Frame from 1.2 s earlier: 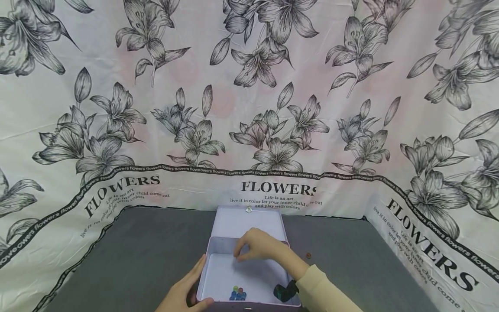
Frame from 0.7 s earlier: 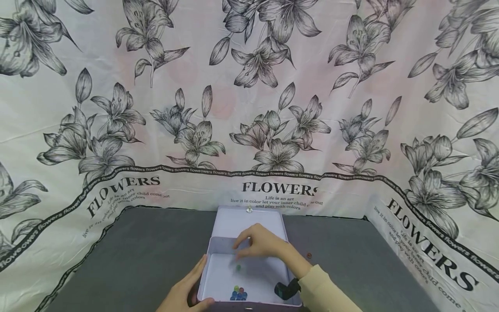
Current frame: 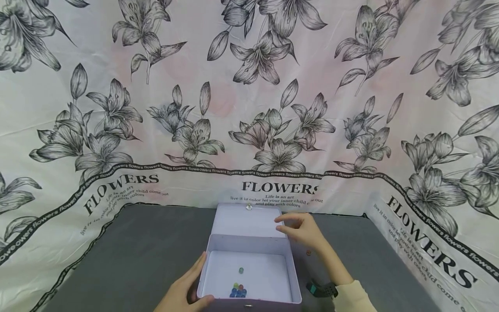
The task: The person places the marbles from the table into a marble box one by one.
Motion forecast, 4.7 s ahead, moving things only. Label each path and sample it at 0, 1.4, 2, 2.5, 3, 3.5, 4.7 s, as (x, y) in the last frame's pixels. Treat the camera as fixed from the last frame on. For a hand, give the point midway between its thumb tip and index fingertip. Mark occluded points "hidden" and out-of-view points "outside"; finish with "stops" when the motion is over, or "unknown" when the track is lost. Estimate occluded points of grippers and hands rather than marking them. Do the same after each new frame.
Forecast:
reddish-brown glass marble: (309, 252) (309, 252) (308, 252) (304, 246) (295, 230) (280, 216) (244, 226)
right hand: (280, 223) (310, 253) (310, 251) (306, 244) (298, 230) (283, 217) (248, 225)

